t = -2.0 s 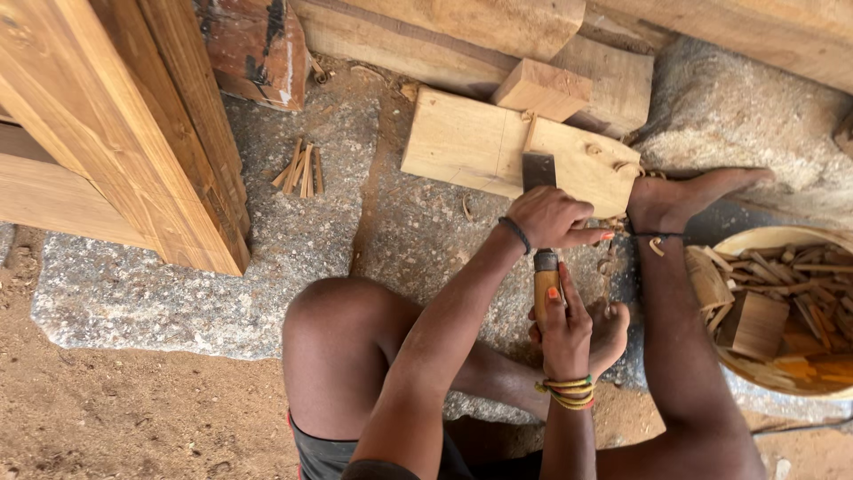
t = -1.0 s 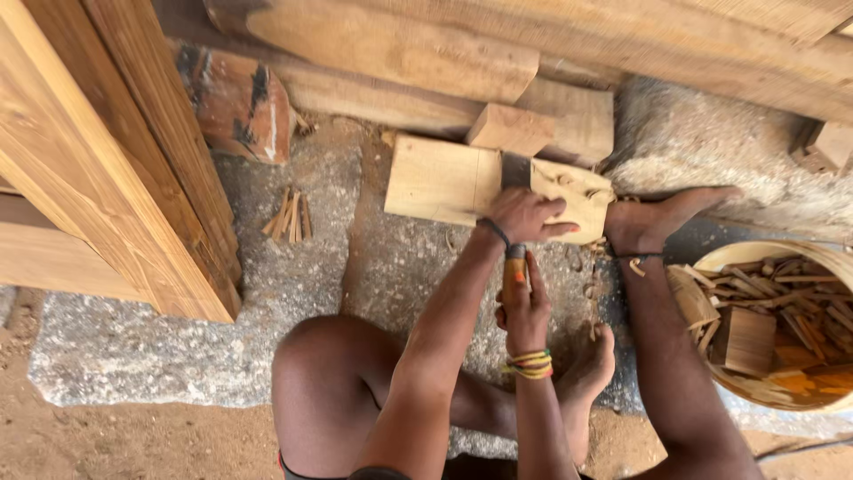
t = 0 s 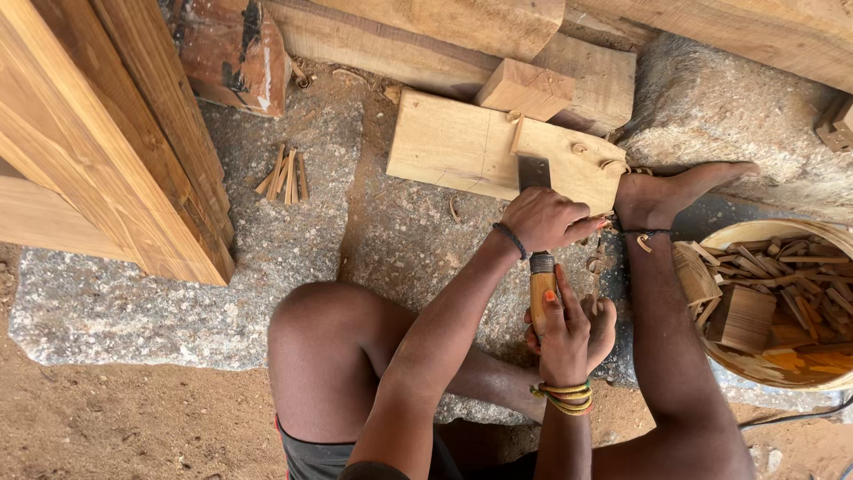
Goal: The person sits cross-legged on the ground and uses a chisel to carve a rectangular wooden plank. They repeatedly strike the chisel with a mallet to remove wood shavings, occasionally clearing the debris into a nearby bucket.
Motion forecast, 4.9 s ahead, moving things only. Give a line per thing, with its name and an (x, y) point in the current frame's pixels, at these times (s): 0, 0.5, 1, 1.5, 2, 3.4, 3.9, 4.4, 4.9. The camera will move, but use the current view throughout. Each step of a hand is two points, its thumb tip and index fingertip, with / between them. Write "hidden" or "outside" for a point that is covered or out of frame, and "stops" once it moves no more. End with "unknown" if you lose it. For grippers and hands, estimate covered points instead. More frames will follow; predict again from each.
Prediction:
wide chisel with wooden handle: (540, 247) (537, 244) (536, 240) (532, 233) (534, 209) (542, 249) (543, 248) (542, 246) (535, 239)
left hand: (601, 227)/(572, 225) (597, 219)/(569, 220) (592, 216)/(559, 218) (592, 215)/(555, 216) (597, 191)/(571, 189) (599, 232)/(577, 225) (600, 230)/(576, 223) (599, 222)/(574, 221) (594, 216)/(560, 215)
right hand: (555, 296)/(554, 267) (577, 296)/(552, 267) (546, 294)/(550, 265) (529, 281)/(545, 254) (533, 254)/(544, 230) (557, 301)/(560, 271) (557, 298)/(559, 272) (557, 299)/(559, 272) (536, 288)/(547, 261)

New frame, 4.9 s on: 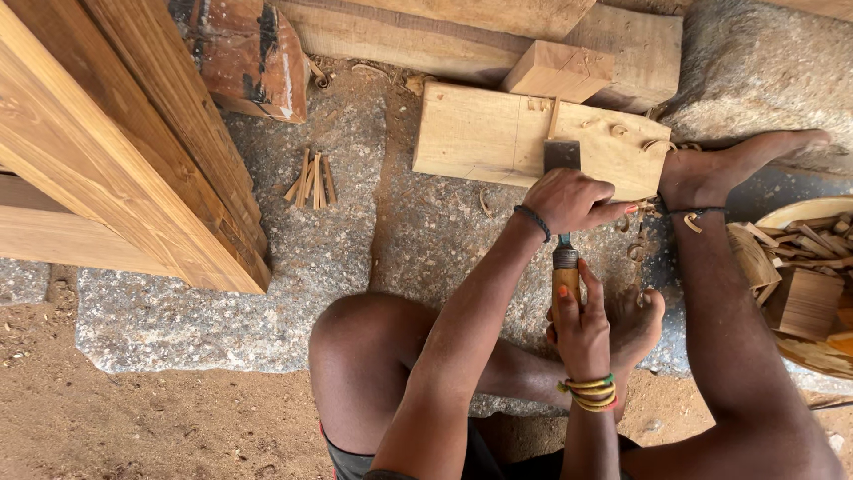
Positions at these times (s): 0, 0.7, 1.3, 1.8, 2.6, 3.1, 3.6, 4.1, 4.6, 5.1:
wide chisel with wooden handle: (564, 237) (561, 203) (589, 242) (576, 258) (562, 251) (557, 246) (552, 235) (548, 216) (550, 205) (591, 249)
small wooden peg: (553, 119) (546, 123) stops
left hand: (630, 210)/(592, 209) (629, 176)/(589, 181) (546, 163)/(533, 130) (534, 158)/(521, 137) (619, 247)/(597, 229) (616, 236)/(586, 222) (618, 219)/(581, 214) (615, 200)/(573, 196) (613, 189)/(587, 174) (541, 162)/(512, 131)
right hand: (566, 291)/(578, 261) (559, 250)/(570, 226) (630, 296)/(585, 276) (581, 312)/(584, 295) (577, 306)/(575, 283) (573, 298)/(571, 276) (561, 286)/(560, 273) (549, 260)/(550, 253) (557, 249)/(553, 240) outside/(789, 164)

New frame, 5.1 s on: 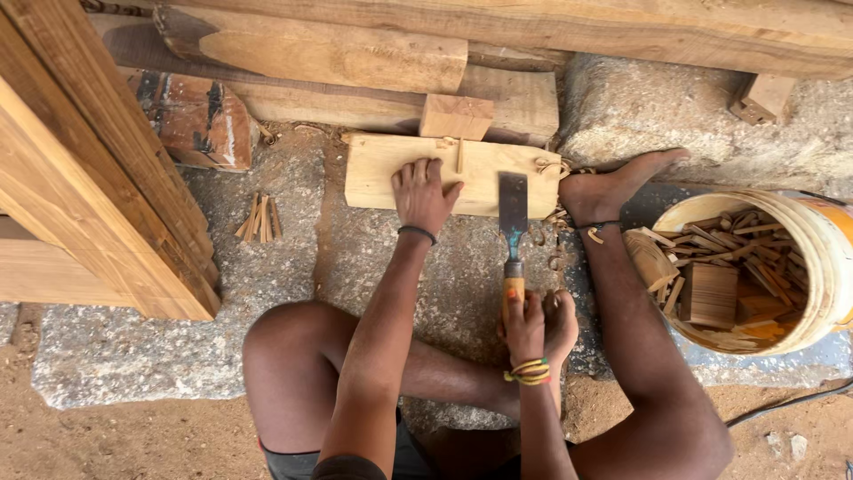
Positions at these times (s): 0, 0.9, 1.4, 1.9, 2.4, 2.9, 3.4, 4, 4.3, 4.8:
wide chisel with wooden handle: (513, 249) (493, 256) (499, 253) (492, 254) (488, 249) (488, 248) (491, 253) (482, 247) (477, 250) (487, 241)
small wooden peg: (460, 156) (341, 178) (289, 200) (235, 224) stops
left hand: (463, 182)/(435, 160) (344, 183)/(337, 177) (246, 207)/(231, 220) (393, 190)/(371, 165) (470, 184)/(463, 150) (421, 214)/(411, 157) (442, 212)/(443, 172) (615, 230)/(612, 221) (639, 221)/(645, 218) (660, 209)/(655, 212)
right hand: (689, 154)/(656, 157) (622, 164)/(607, 171) (492, 296)/(495, 297) (483, 296)/(487, 294) (477, 292)/(482, 294) (478, 292)/(483, 295) (478, 295)/(483, 297) (471, 298)/(480, 289) (474, 297)/(483, 287) (480, 306)/(489, 296)

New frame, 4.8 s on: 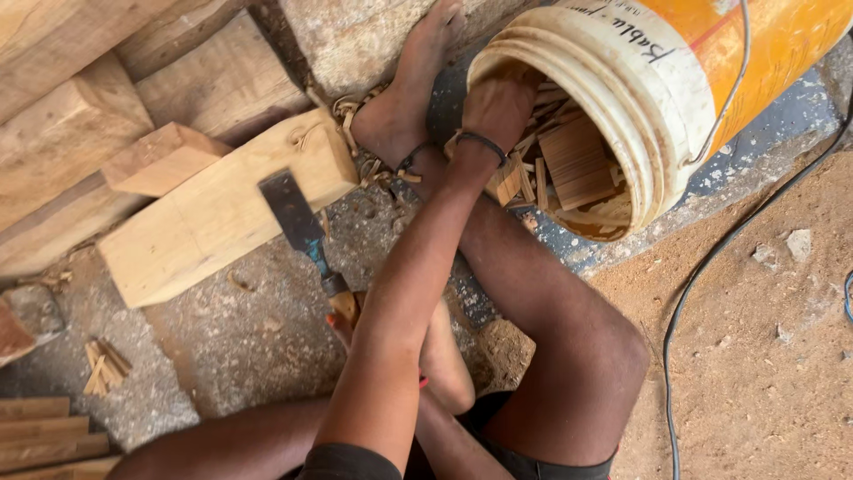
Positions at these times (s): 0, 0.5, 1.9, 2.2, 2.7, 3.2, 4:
wide chisel with wooden handle: (320, 260) (324, 262) (341, 266) (340, 266) (341, 267) (340, 275) (309, 293)
small wooden peg: hidden (513, 100) (230, 216) (216, 219) (218, 202) (217, 198) (204, 200)
left hand: (520, 91)/(519, 98) (480, 104)/(482, 100) (197, 217)/(215, 194) (224, 216)/(185, 182) (255, 217)/(232, 200) (251, 212)/(218, 187) (352, 275)/(343, 268)
right hand: (345, 338)/(357, 316) (343, 330)/(356, 308) (352, 324)/(362, 316) (348, 322)/(361, 317) (346, 325)/(362, 318) (348, 333)/(355, 326) (321, 352)/(328, 307)

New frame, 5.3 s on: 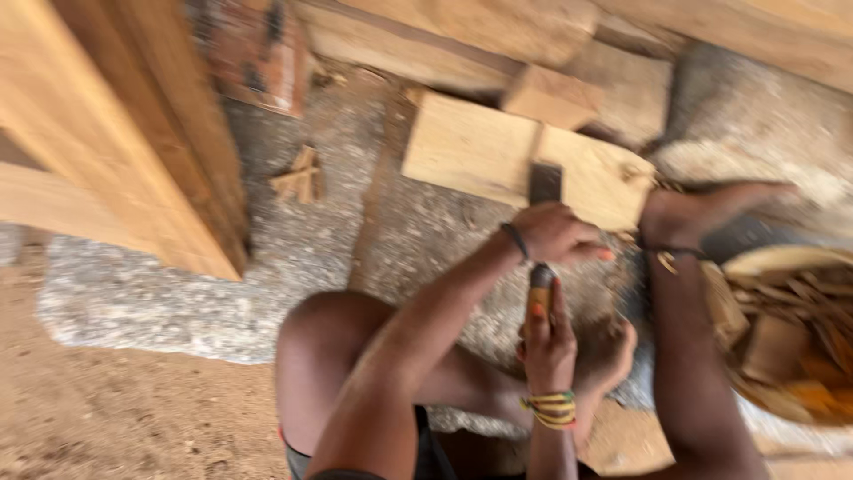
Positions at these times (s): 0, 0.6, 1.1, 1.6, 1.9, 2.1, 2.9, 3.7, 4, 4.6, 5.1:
wide chisel with wooden handle: (541, 253) (532, 217) (572, 262) (563, 268) (565, 272) (566, 268) (550, 258) (535, 204) (582, 221) (581, 272) (552, 260)
left hand: (607, 257)/(589, 243) (598, 211)/(581, 191) (551, 173)/(542, 138) (537, 169)/(522, 145) (545, 171)/(529, 128) (585, 197)/(576, 140) (612, 244)/(581, 237) (600, 201)/(580, 181) (566, 189)/(563, 164) (525, 174)/(515, 152) (615, 256)/(617, 212)
right hand: (806, 199)/(772, 189) (802, 200)/(762, 188) (823, 200)/(762, 154) (823, 204)/(762, 175) (819, 211)/(787, 192) (817, 214)/(788, 198) (818, 209)/(790, 193) (805, 207)/(757, 190) (820, 215)/(769, 196) (819, 206)/(781, 190) (828, 210)/(788, 194)

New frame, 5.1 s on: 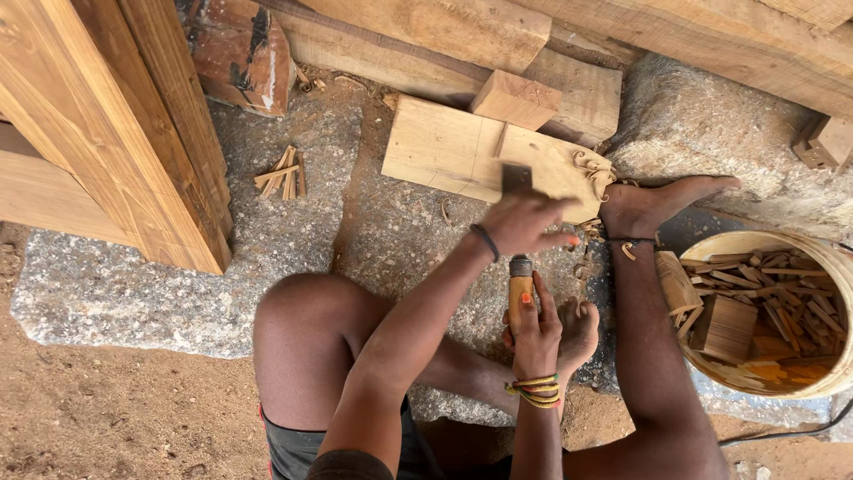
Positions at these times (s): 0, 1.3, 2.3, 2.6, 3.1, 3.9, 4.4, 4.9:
wide chisel with wooden handle: (520, 249) (513, 220) (519, 252) (516, 249) (512, 245) (512, 208) (527, 212) (522, 256)
left hand: (574, 239)/(574, 202) (572, 217)/(545, 205) (576, 232)/(561, 225) (571, 228)/(556, 224) (562, 224)/(548, 221) (563, 197)/(545, 193) (520, 181)/(528, 170) (496, 178)/(493, 152)
right hand: (740, 189)/(713, 183) (739, 187)/(694, 155) (529, 299)/(532, 274) (526, 299)/(528, 272) (518, 291)/(523, 270) (510, 256)/(519, 237) (531, 260)/(532, 239) (518, 298)/(518, 290)

